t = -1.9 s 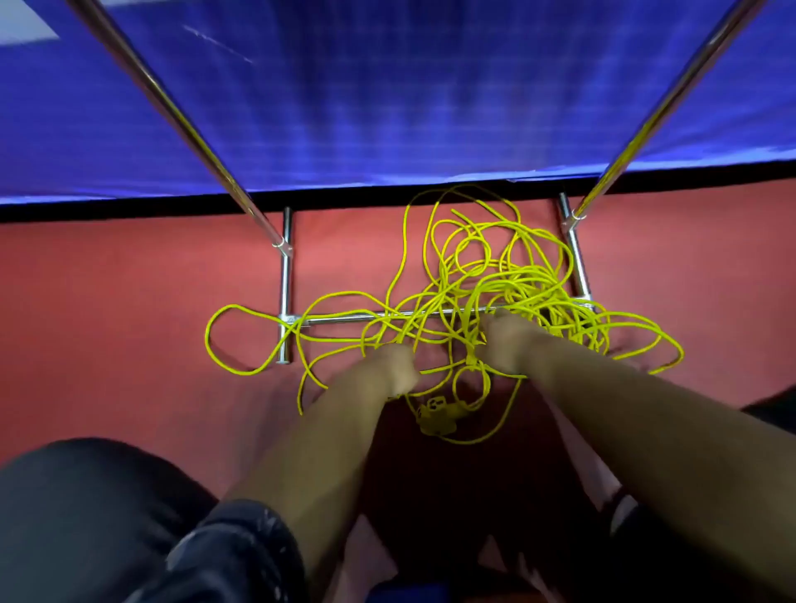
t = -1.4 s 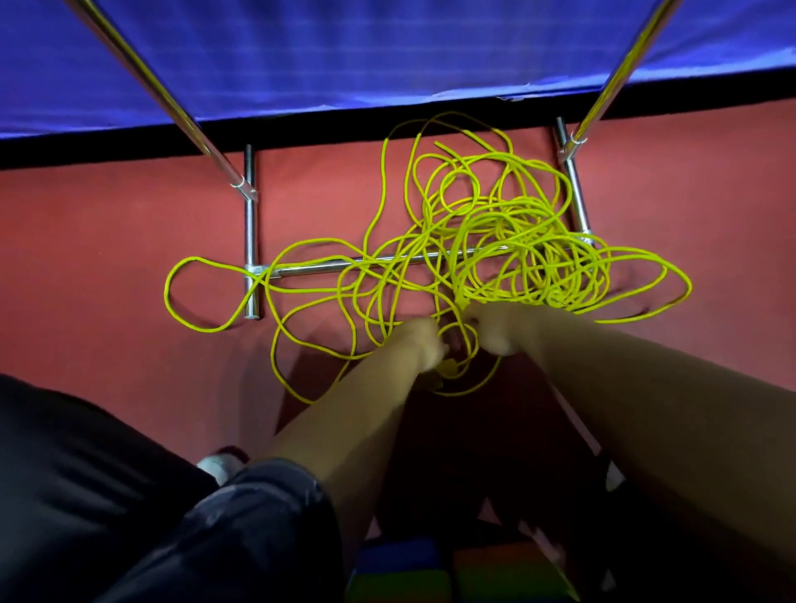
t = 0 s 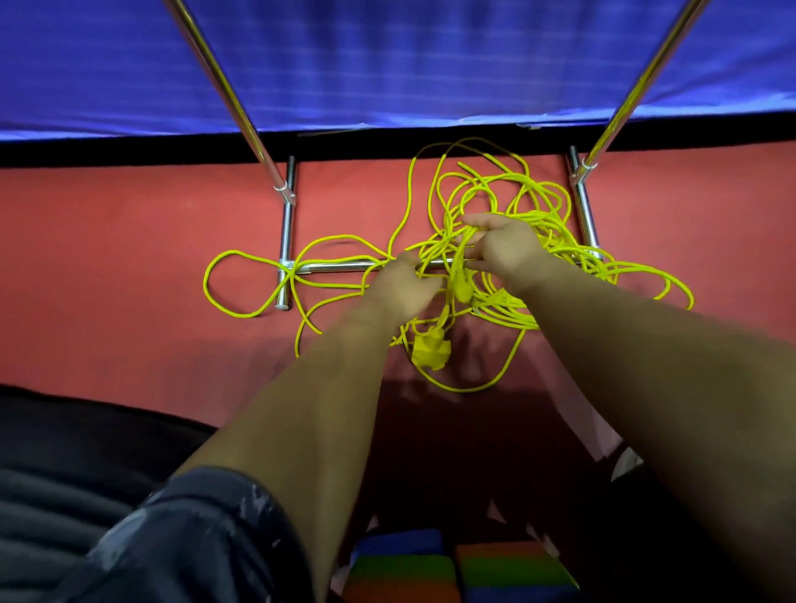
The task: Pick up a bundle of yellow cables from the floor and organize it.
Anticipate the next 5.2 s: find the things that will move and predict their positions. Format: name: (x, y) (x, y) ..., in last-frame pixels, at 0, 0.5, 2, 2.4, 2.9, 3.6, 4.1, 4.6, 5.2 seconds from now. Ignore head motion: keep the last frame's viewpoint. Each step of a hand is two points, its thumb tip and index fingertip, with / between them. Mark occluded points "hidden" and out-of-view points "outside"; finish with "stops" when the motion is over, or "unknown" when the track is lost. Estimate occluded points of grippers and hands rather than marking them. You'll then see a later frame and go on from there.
yellow extension cable: (466, 261) (483, 265) (496, 270) (497, 258) (512, 245) (515, 258) (517, 246) (522, 235) (564, 251)
left hand: (439, 282)/(422, 270) (431, 156)/(442, 171) outside outside outside outside outside (423, 15)/(370, 8) (646, 179)/(655, 163)
right hand: (485, 252)/(464, 235) (475, 152)/(480, 136) outside (557, 28)/outside outside outside outside/(488, 35) outside outside

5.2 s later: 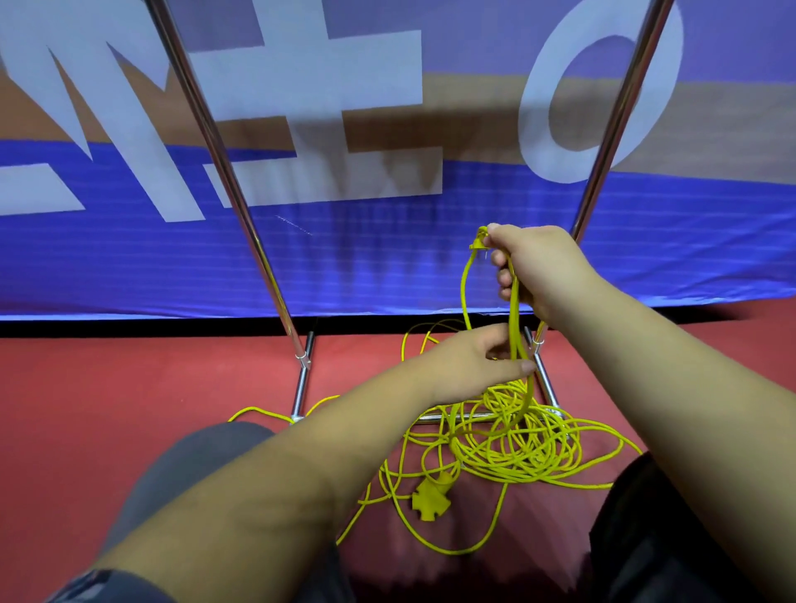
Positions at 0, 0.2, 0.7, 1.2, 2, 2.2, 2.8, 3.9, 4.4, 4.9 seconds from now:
yellow extension cable: (488, 410) (486, 409) (488, 405) (498, 395) (487, 408) (474, 407) (467, 410) (479, 407) (498, 391) (498, 398)
left hand: (526, 368)/(526, 360) (508, 371)/(507, 358) (444, 405)/(435, 395) (461, 455)/(470, 439) (410, 282)/(414, 291) (388, 271)/(399, 272) (411, 261)/(413, 279) (445, 411)/(432, 412) (515, 450)/(523, 424) (453, 433)/(466, 436)
right hand: (491, 228)/(479, 249) (491, 234)/(488, 255) (498, 215)/(481, 230) (529, 196)/(504, 209) (492, 237)/(500, 258) (460, 266)/(460, 287) (434, 277)/(435, 296) (471, 242)/(460, 258) (504, 212)/(488, 226) (521, 201)/(503, 218)

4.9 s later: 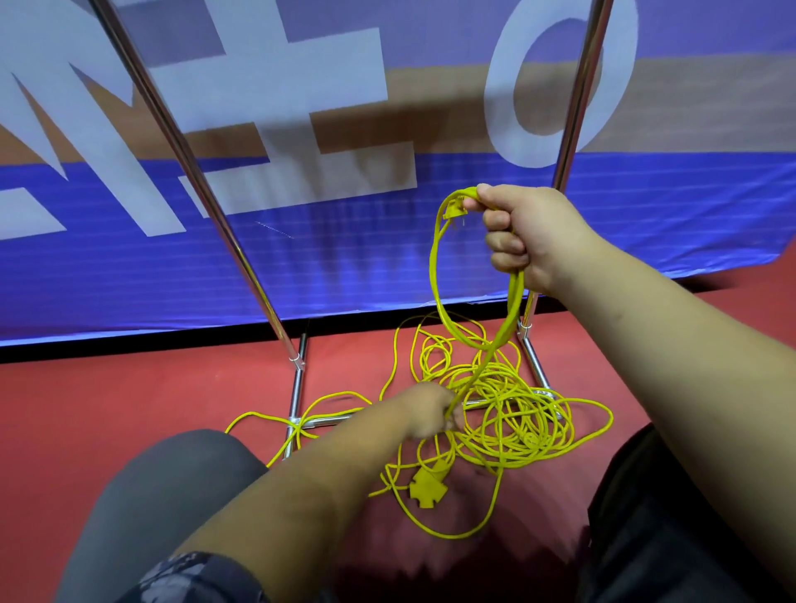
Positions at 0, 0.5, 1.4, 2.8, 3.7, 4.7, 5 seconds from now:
yellow extension cable: (479, 383) (464, 388) (443, 395) (440, 392) (438, 392) (474, 393) (480, 391)
left hand: (443, 421)/(455, 422) (381, 265)/(382, 255) (393, 268)/(388, 261) (390, 277)/(406, 268) (385, 252)/(385, 247) (481, 365)/(480, 332) (495, 344)/(503, 335)
right hand: (483, 190)/(467, 208) (481, 210)/(504, 227) (430, 254)/(439, 269) (413, 250)/(407, 275) (408, 243)/(406, 265) (474, 208)/(465, 231) (488, 197)/(478, 218)

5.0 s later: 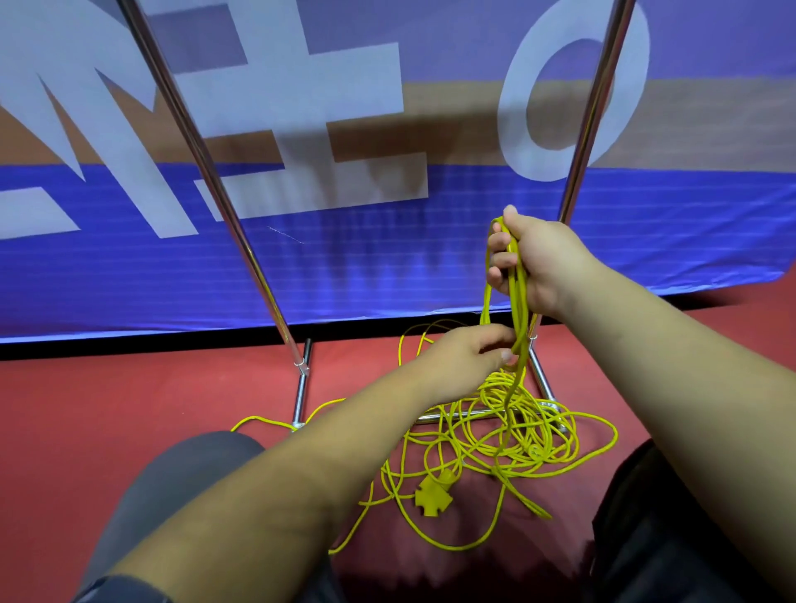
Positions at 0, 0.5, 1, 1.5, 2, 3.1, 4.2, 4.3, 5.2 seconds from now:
yellow extension cable: (491, 400) (486, 397) (487, 396) (494, 379) (487, 383) (424, 404) (458, 385) (454, 382) (418, 381)
left hand: (507, 355)/(514, 345) (498, 335)/(500, 344) (480, 403)/(445, 380) (481, 440)/(496, 403) (462, 454)/(468, 448) (297, 225)/(322, 227) (405, 212)/(409, 212) (382, 210)/(389, 208) (376, 250)/(389, 250)
right hand: (504, 209)/(493, 229) (478, 215)/(473, 235) (494, 220)/(486, 229) (514, 186)/(511, 204) (525, 186)/(523, 198) (425, 253)/(426, 264) (421, 183)/(414, 218) (409, 187)/(405, 220) (379, 226)/(388, 254)

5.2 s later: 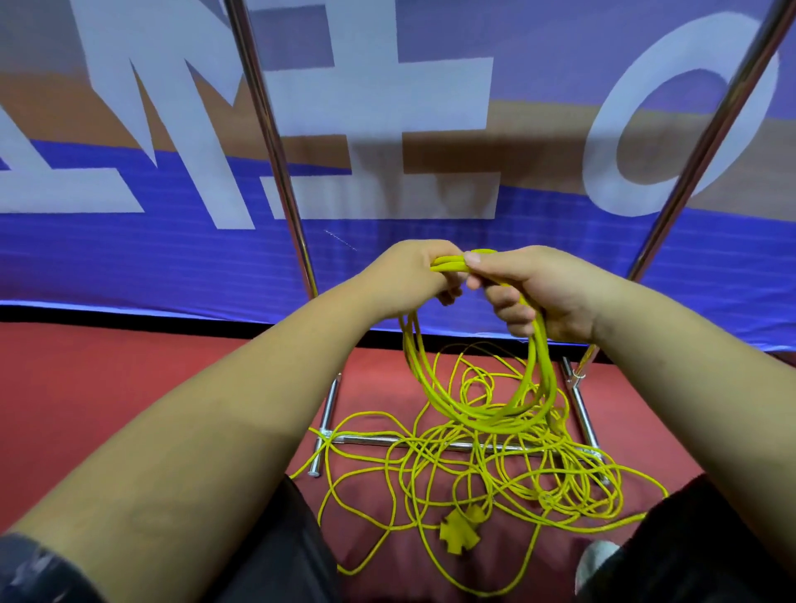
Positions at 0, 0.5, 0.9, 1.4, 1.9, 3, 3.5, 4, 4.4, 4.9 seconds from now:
yellow extension cable: (485, 429) (484, 424) (488, 429) (499, 432) (512, 429) (519, 413) (497, 413) (496, 429) (479, 427) (482, 434)
left hand: (449, 276)/(463, 278) (434, 271)/(446, 267) (437, 281)/(446, 275) (450, 307)/(451, 288) (466, 398)/(440, 396) (405, 366)/(403, 375) (399, 237)/(396, 246) (405, 247)/(428, 259) (372, 214)/(394, 218) (386, 291)/(375, 298)
right hand: (464, 255)/(470, 287) (460, 250)/(474, 277) (456, 278)/(479, 292) (464, 283)/(476, 295) (503, 249)/(510, 268) (562, 193)/(563, 218) (553, 198)/(552, 226) (530, 231)/(534, 254) (460, 265)/(445, 277) (473, 254)/(475, 273)

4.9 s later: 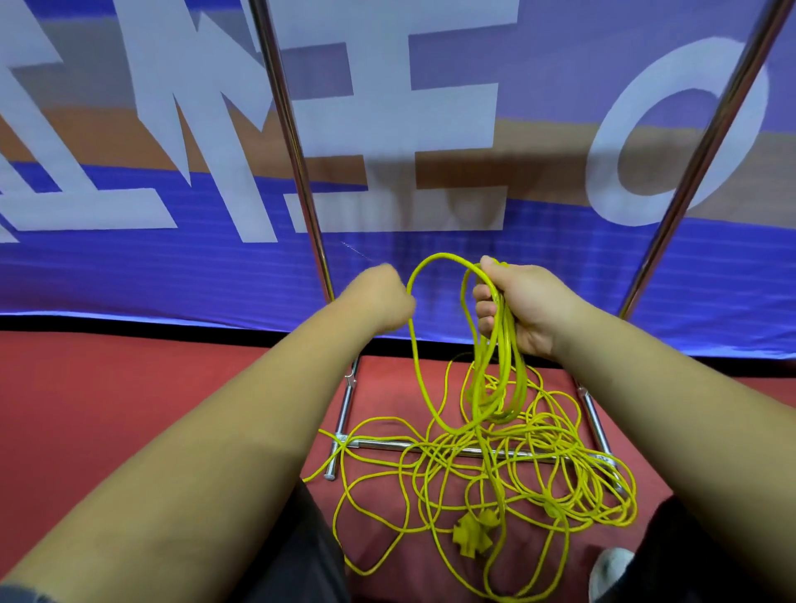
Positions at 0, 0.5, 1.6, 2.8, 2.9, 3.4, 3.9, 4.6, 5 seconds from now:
yellow extension cable: (491, 429) (494, 427) (494, 436) (514, 417) (515, 417) (516, 420) (524, 425) (545, 409) (540, 412)
left hand: (401, 296)/(390, 302) (493, 336)/(483, 338) (440, 295)/(449, 297) (480, 305)/(458, 252) (470, 293)/(469, 256) (465, 295)/(484, 292) (486, 298)/(471, 300) (497, 486)/(505, 447) (484, 529)/(479, 536)
right hand: (481, 261)/(482, 278) (526, 225)/(510, 258) (458, 285)/(465, 298) (496, 282)/(518, 280) (494, 287)/(512, 287) (491, 307)/(502, 306) (495, 296)/(501, 298) (527, 267)/(536, 268) (545, 258)/(552, 261)

